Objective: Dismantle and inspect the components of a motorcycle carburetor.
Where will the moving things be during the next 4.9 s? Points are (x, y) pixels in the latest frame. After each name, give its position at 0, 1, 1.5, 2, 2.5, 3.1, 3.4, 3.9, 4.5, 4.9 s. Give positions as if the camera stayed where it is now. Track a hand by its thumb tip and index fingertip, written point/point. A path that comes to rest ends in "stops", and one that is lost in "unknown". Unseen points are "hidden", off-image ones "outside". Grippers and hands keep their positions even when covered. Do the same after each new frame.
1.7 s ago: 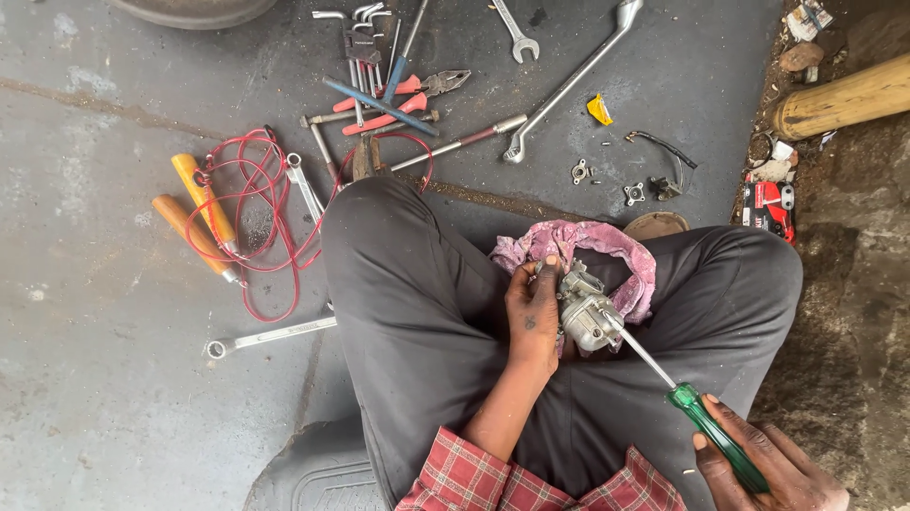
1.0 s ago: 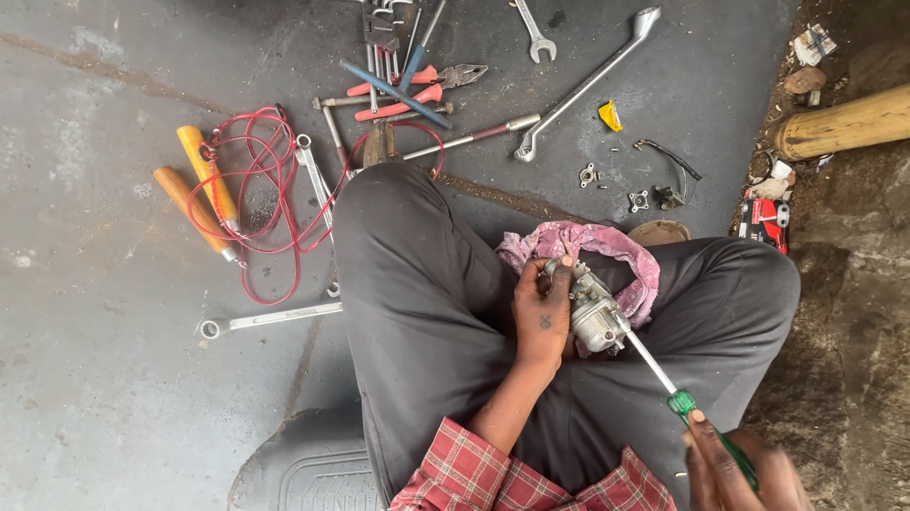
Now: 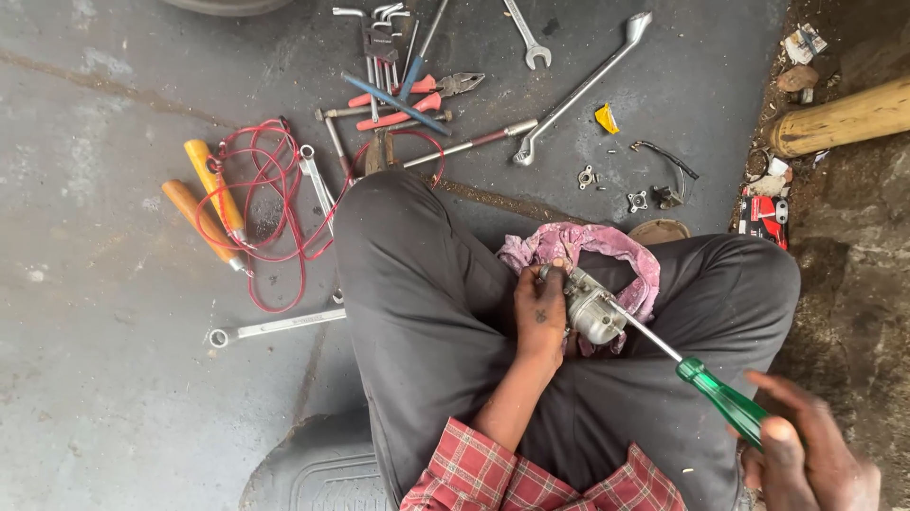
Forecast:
green-handled screwdriver: (691, 370) (690, 368) (690, 403) (674, 430) (627, 448) (661, 405) (662, 383) (661, 397) (674, 382) (667, 388)
left hand: (558, 262)/(562, 273) (555, 259)/(559, 269) (578, 263)/(572, 276) (576, 265)/(578, 273) (577, 268)/(572, 273) (556, 262)/(555, 266) (550, 263)/(549, 270) (560, 257)/(556, 266) stops
right hand: (758, 418)/(758, 394) (809, 405)/(770, 396) (716, 436)/(716, 407) (679, 462)/(689, 429) (627, 475)/(637, 447) (769, 467)/(717, 443) (683, 428)/(716, 415) (714, 418)/(697, 396) (716, 429)/(735, 418) (708, 447)/(716, 411)

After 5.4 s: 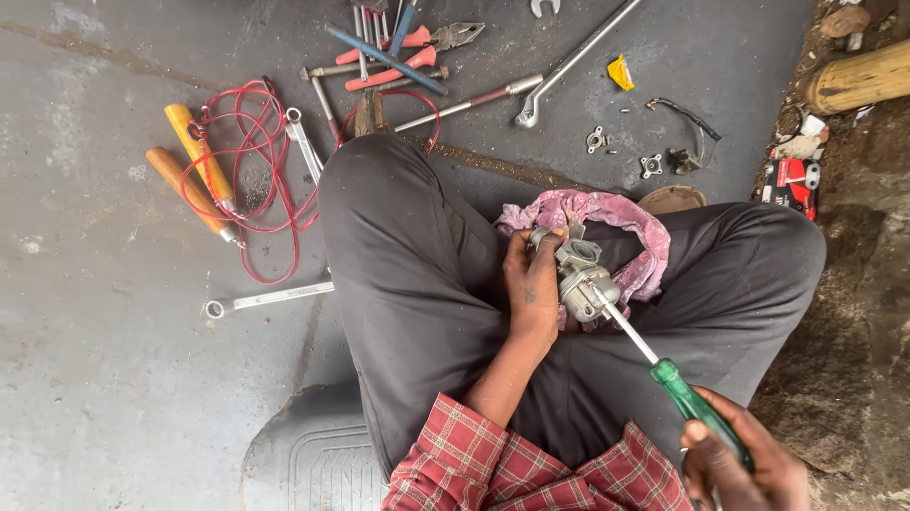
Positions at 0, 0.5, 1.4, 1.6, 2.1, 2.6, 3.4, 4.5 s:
left hand: (556, 234)/(551, 241) (562, 236)/(540, 224) (554, 235)/(554, 229) (557, 234)/(553, 228) (553, 232)/(553, 229) (553, 230)/(551, 227) (555, 236)/(553, 231) (561, 241)/(556, 236)
right hand: (695, 429)/(700, 400) (692, 432)/(706, 398) (683, 419)/(697, 396) (716, 414)/(685, 399) (726, 437)/(731, 412) (702, 452)/(717, 416) (706, 443)/(714, 423) (666, 440)/(694, 414)

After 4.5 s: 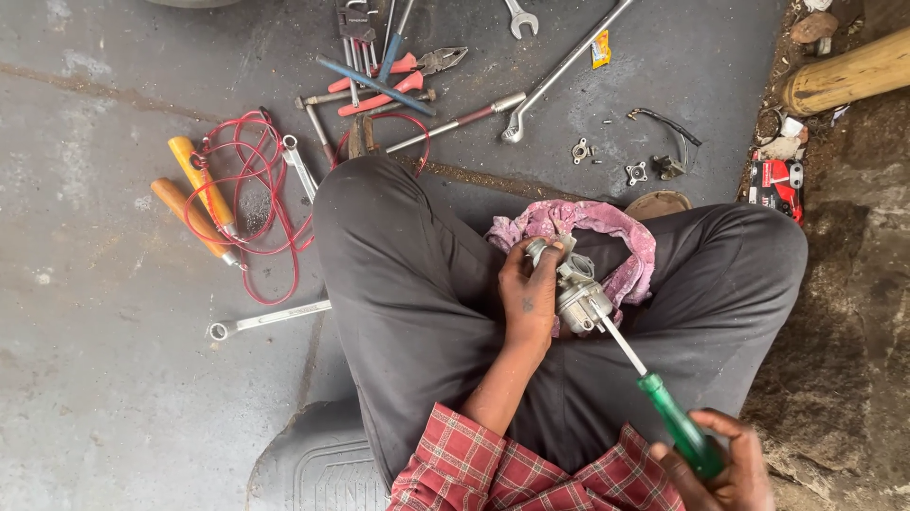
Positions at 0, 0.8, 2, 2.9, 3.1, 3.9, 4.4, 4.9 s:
silver metal carburetor: (579, 291) (573, 290) (574, 297) (575, 299) (576, 297) (577, 288) (577, 286) (564, 271)
green-handled screwdriver: (650, 383) (636, 395) (623, 387) (626, 387) (624, 386) (614, 381) (613, 375) (684, 456)
left hand: (556, 246)/(552, 241) (558, 250)/(556, 242) (552, 244)/(552, 249) (574, 240)/(553, 250) (594, 252)/(552, 248) (581, 258)/(547, 234) (581, 254)/(547, 232) (549, 241)/(552, 213)
right hand: (669, 444)/(697, 417) (652, 436)/(662, 405) (639, 438)/(644, 396) (635, 445)/(639, 402) (631, 435)/(640, 392) (607, 411)/(625, 373) (612, 399)/(628, 361) (665, 474)/(698, 437)

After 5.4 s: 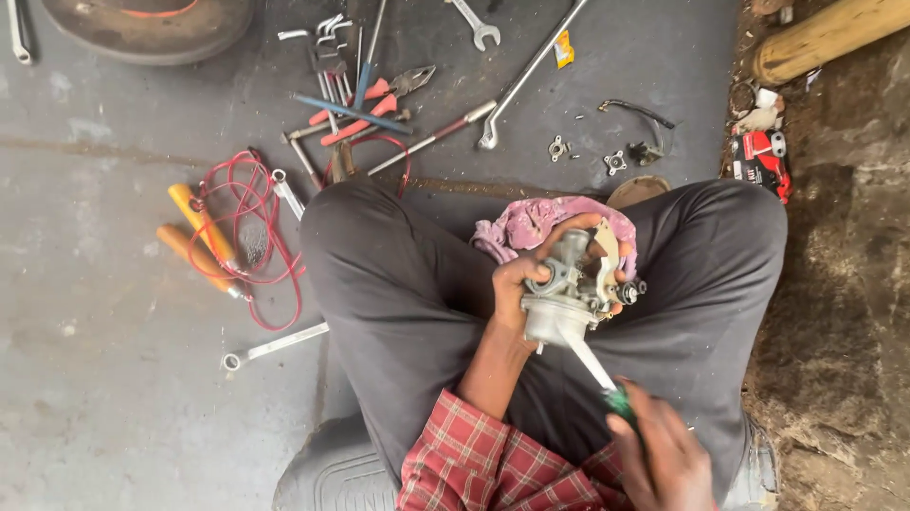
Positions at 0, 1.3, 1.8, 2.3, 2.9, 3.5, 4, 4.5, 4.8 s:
silver metal carburetor: (569, 291) (577, 292) (569, 308) (556, 303) (547, 287) (538, 257) (490, 235) (486, 257) (505, 239)
green-handled screwdriver: (617, 399) (632, 356) (664, 357) (627, 379) (673, 343) (647, 87) (600, 38) stops
left hand: (539, 274)/(597, 225) (551, 262)/(575, 272) (550, 268)/(575, 275) (537, 269)/(569, 260) (517, 265)/(538, 258) (501, 237)/(535, 222) (448, 214)/(489, 192) (441, 241)/(471, 218) (452, 228)/(477, 205)
right hand: (617, 424)/(631, 390) (666, 366)/(662, 337) (655, 362)/(675, 348) (648, 380)/(652, 348) (658, 364)/(656, 329) (645, 127)/(654, 105) (640, 94)/(634, 71) (551, 169)/(553, 143) (557, 169)/(565, 148)

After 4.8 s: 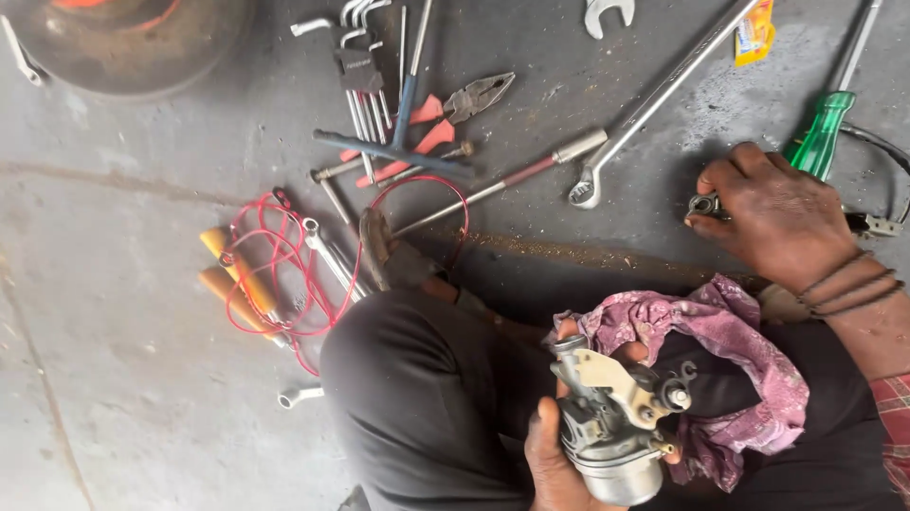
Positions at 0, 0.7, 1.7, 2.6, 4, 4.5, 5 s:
silver metal carburetor: (611, 423) (591, 326) (623, 211) (640, 239) (660, 273) (699, 242) (771, 282)
small metal cover plate: (782, 235) (782, 235) (774, 240) (801, 252) (751, 230) (766, 189) hidden
left hand: (532, 401)/(567, 329) (622, 341)/(547, 242) (602, 187)/(616, 164) (670, 292)/(620, 187) (619, 245)/(643, 209) (707, 302)/(668, 206) (779, 380)/(758, 288)
right hand: (692, 225)/(709, 190) (850, 225)/(838, 182) (756, 262)/(810, 216) (822, 268)/(798, 232) (778, 248)/(745, 207) (760, 221)/(763, 170) (827, 240)/(766, 178)

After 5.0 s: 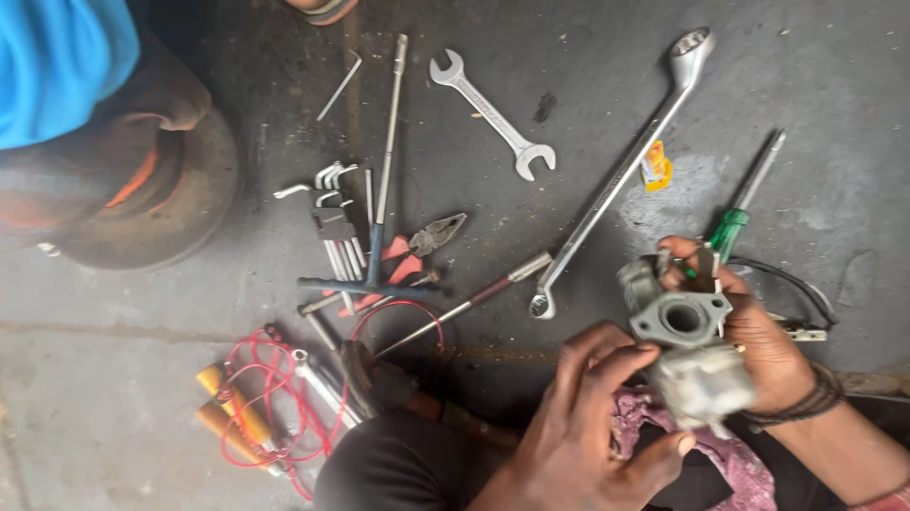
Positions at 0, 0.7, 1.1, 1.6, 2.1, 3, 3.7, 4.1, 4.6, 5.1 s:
silver metal carburetor: (685, 341) (687, 363) (659, 350) (649, 400) outside (653, 505) (648, 507) (641, 501) (653, 507) (650, 508)
small metal cover plate: hidden hidden hidden (611, 290) outside outside outside outside hidden hidden
left hand: (682, 439)/(649, 357) (675, 429)/(608, 321) (664, 403)/(606, 299) (662, 412)/(642, 375) outside/(637, 504) outside/(618, 482) outside/(616, 483) outside/(611, 480) outside/(618, 487) outside/(617, 485)
right hand: (721, 302)/(667, 249) (655, 354)/(624, 299) (640, 326)/(605, 273) (632, 304)/(616, 267) outside outside outside outside outside outside

